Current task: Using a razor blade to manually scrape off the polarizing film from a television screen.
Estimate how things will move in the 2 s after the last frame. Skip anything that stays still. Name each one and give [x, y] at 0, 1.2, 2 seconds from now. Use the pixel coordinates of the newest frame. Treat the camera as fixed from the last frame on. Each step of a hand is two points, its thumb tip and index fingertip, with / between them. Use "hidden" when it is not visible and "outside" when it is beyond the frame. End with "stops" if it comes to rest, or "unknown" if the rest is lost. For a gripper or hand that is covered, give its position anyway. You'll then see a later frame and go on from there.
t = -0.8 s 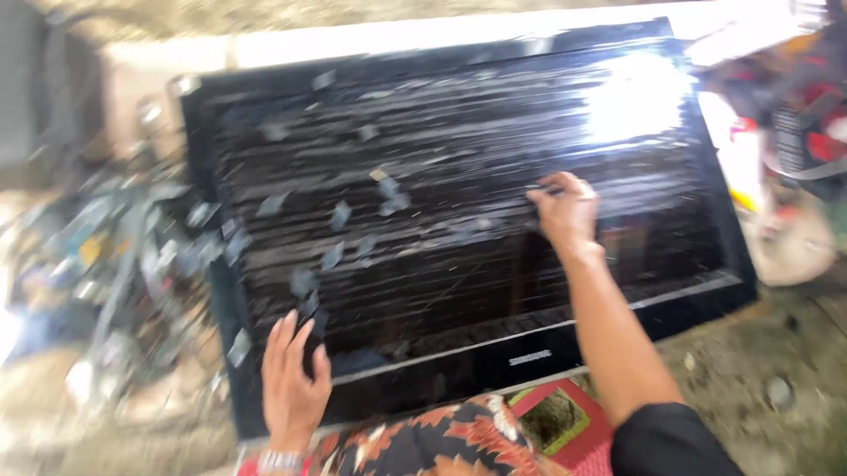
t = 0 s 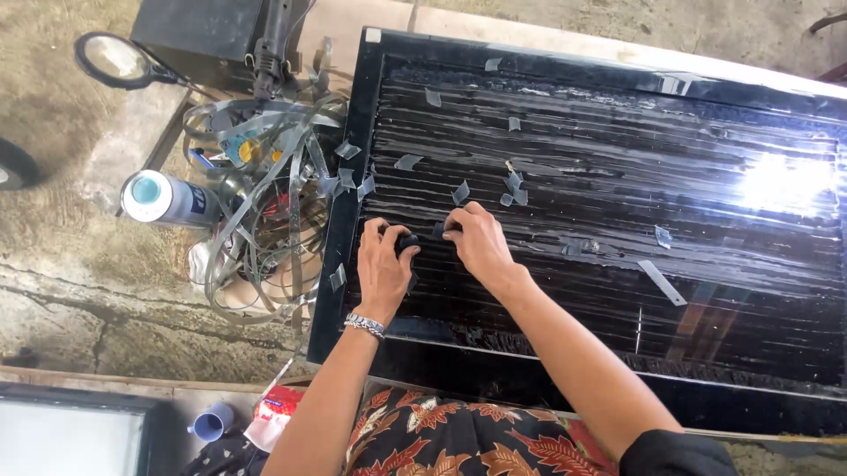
small dark film piece: [442, 230] [408, 267] [410, 268]
left hand: [415, 250]/[404, 238] [329, 251]/[314, 229] [419, 272]/[410, 262]
right hand: [446, 238]/[448, 230] [418, 269]/[419, 264] [642, 269]/[655, 258]

